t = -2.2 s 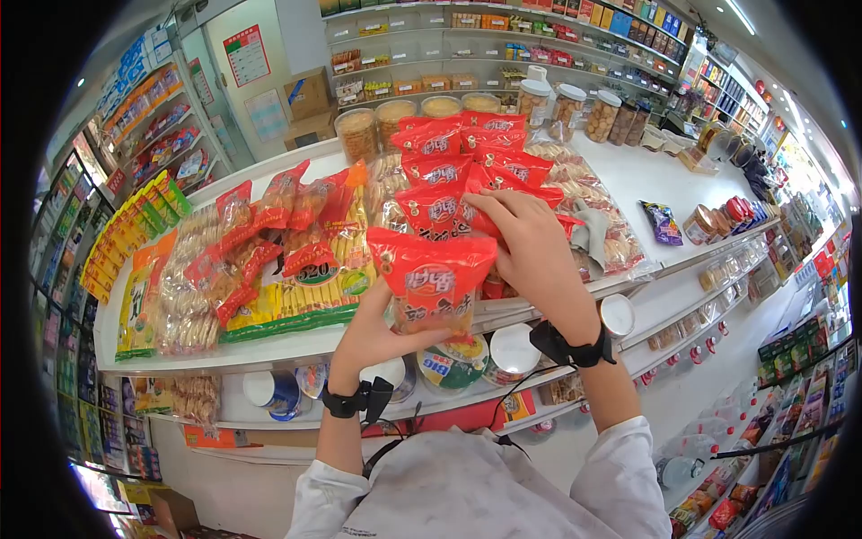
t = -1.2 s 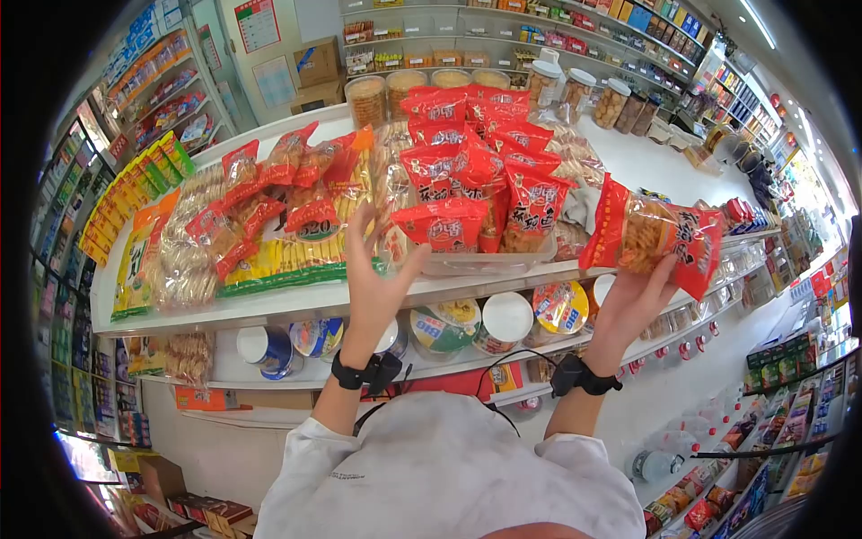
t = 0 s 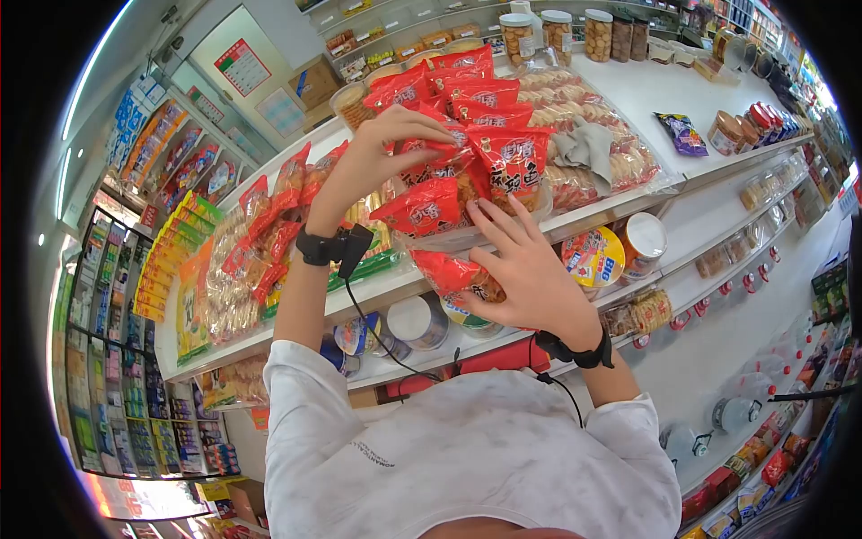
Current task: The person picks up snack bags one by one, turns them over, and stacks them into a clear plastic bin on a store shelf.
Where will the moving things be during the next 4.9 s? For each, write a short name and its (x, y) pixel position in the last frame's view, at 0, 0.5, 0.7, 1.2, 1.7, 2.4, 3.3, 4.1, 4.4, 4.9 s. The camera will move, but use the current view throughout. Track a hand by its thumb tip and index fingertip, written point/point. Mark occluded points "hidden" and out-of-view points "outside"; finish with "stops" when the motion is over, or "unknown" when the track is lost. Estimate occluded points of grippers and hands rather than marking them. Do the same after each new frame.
red snack bag: (461, 276) (525, 278) (583, 244) (555, 229) (595, 191) (543, 230) (570, 227) (431, 140) (444, 142) (457, 143)
clear plastic bin: (458, 168) (458, 168) (455, 170) (452, 176) (420, 186) (427, 194) (445, 194) stops
left hand: (433, 156)/(450, 131) (357, 163)/(361, 141) (354, 209)/(369, 199) (405, 226)/(411, 210) (397, 267)/(387, 243) (341, 254)/(315, 235) (416, 212)/(393, 197) (383, 176)/(365, 163) (385, 175)/(370, 162) (468, 202)/(393, 138)
right hand: (469, 296)/(481, 260) (530, 295)/(523, 247) (604, 248)/(596, 221) (575, 228)/(565, 206) (605, 192)/(592, 172) (559, 246)/(558, 218) (635, 231)/(528, 146) (426, 136)/(435, 110) (449, 149)/(459, 115) (469, 158)/(480, 123)

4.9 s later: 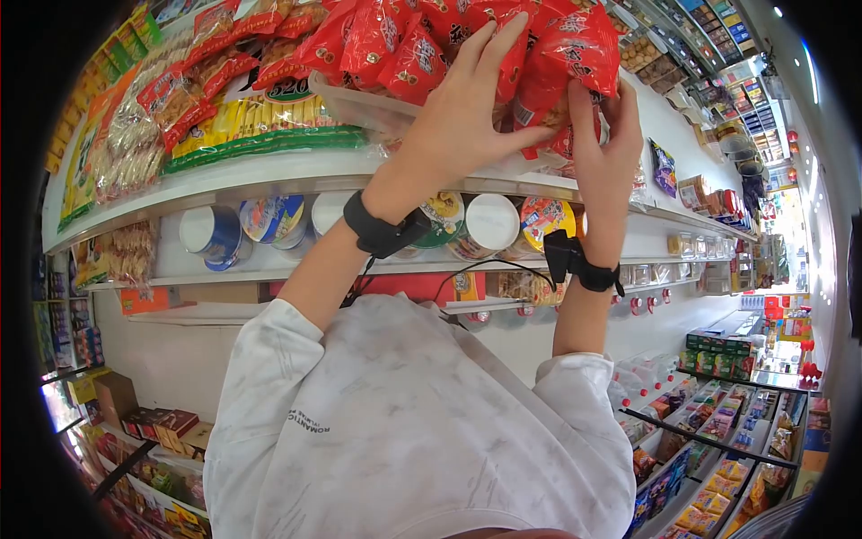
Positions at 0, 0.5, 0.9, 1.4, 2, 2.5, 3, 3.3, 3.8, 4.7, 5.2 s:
red snack bag: (566, 67) (558, 76) (558, 78) (561, 70) (580, 76) (577, 73) (564, 77) (556, 80) (549, 87) stops
left hand: (547, 129)/(525, 16) (540, 105)/(514, 5) (508, 70)/(494, 8) (516, 70)/(501, 13) (514, 99)/(503, 11) (543, 102)/(507, 5) (504, 83)/(501, 7) (512, 80)/(506, 6) (507, 72)/(486, 21) (504, 67)/(503, 27) (492, 95)/(494, 43)
right hand: (573, 90)/(599, 69) (515, 151)/(565, 122) (521, 134)/(563, 121) (531, 113)/(553, 110) (596, 95)/(661, 101) (570, 81)/(587, 69) (552, 79)/(581, 62) (549, 82)/(594, 56) (535, 95)/(575, 77) (520, 103)/(562, 66) (547, 74)/(563, 57)

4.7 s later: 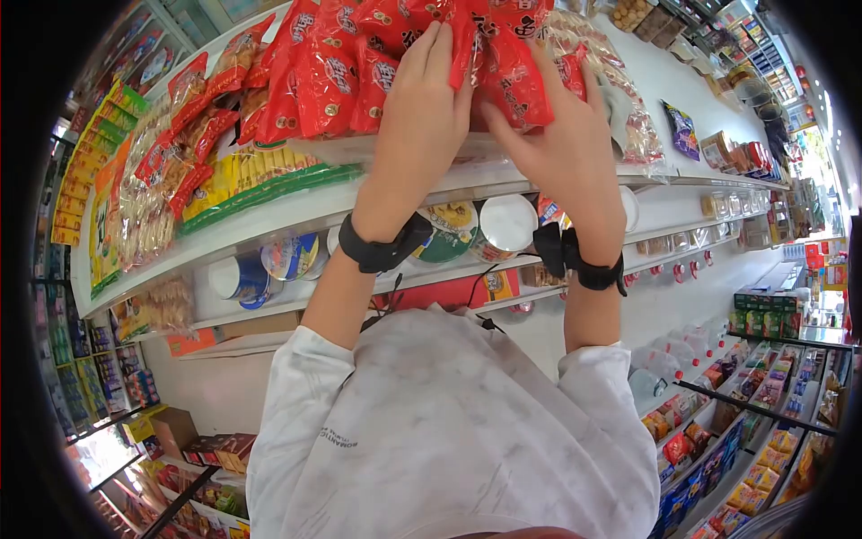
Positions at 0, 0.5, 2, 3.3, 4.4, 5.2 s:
red snack bag: (515, 81) (514, 77) (527, 85) (488, 113) stops
red snack bag: (255, 116) (255, 116) (255, 116) (255, 116) (130, 159) outside
left hand: (465, 71)/(451, 27) (462, 104)/(446, 49) (514, 126)/(527, 68) (255, 125)/(244, 89) (121, 230)/(95, 218) (314, 118)/(250, 54)
right hand: (490, 109)/(528, 54) (512, 69)/(527, 43) (564, 93)/(563, 79) (521, 28)/(519, 2) (508, 176)/(498, 113) outside

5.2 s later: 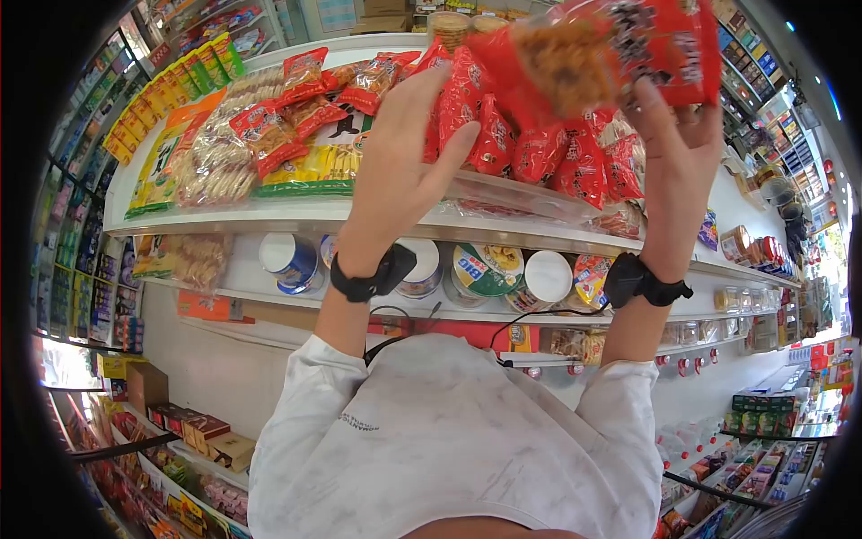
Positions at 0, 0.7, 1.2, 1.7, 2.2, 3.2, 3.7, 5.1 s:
red snack bag: (593, 57) (505, 58) (513, 69) (508, 78) (499, 99) (514, 97) stops
left hand: (474, 133)/(447, 70) (491, 165)/(465, 107) (483, 183)/(482, 153) (474, 193)/(480, 157) (477, 188)/(486, 152) (495, 169)/(514, 124) (491, 174)/(507, 141) (266, 143)/(251, 151)
right hand: (643, 86)/(670, 55) (513, 73)/(538, 40) (536, 69)/(552, 34) (524, 74)/(527, 18) (516, 110)/(518, 76) (549, 81)/(542, 64) (545, 97)/(544, 71) (639, 229)/(641, 190)

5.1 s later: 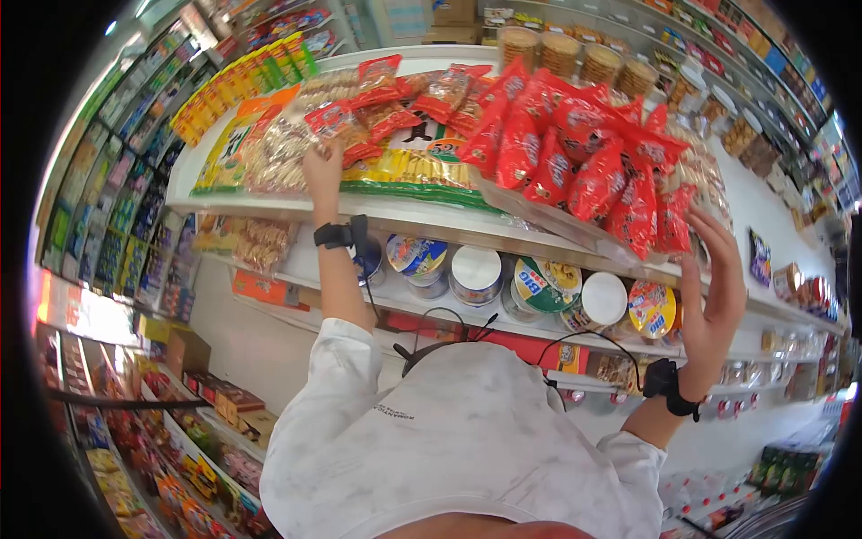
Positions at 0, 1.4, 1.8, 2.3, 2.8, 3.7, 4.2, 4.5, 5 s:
red snack bag: (342, 132) (356, 142) (378, 145) (408, 129) (436, 113) (452, 112) (453, 104) (466, 106) (493, 119)
clear plastic bin: (572, 182) (572, 182) (572, 182) (572, 182) (572, 182) (572, 182) (592, 191) (599, 193) (598, 198)
left hand: (340, 141)/(325, 148) (404, 192)/(330, 172) (431, 170)/(391, 152) (455, 161)/(433, 133) (472, 145)/(448, 119) (487, 162)/(465, 133) (491, 157)/(472, 134) (499, 157)/(481, 134) (504, 173)/(484, 155)
right hand: (691, 255)/(695, 216) (594, 298)/(592, 285) (524, 269)/(513, 247) (464, 148)/(478, 121) (485, 158)/(503, 123) (513, 280)/(503, 266) (709, 264)/(701, 246) (700, 255)/(688, 231) (691, 253)/(690, 235)

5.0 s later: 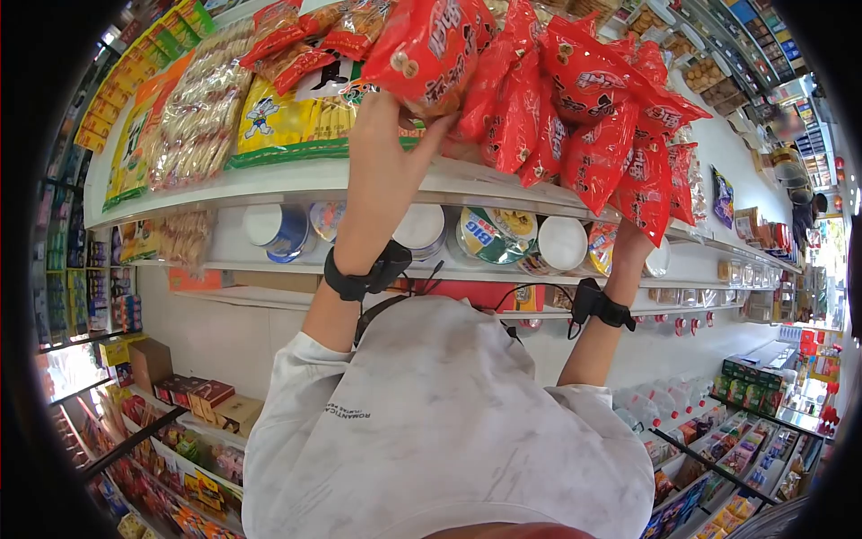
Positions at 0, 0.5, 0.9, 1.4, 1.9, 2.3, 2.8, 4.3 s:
red snack bag: (431, 54) (310, 69) (298, 76) (321, 79) (327, 80) (321, 139) (623, 265) (689, 249)
left hand: (447, 123)/(419, 102) (388, 109)/(354, 85) (364, 118)/(331, 92) (369, 121)/(324, 94) (375, 131)/(330, 100) (389, 184)/(339, 138) (539, 260)/(580, 219) (471, 67)/(465, 32)
right hand: (665, 205)/(662, 182) (656, 202)/(659, 182) (659, 211)/(657, 189) (655, 211)/(656, 192) (641, 205)/(661, 192) (684, 222)/(691, 207) (529, 314)/(578, 234) (668, 227)/(668, 213)

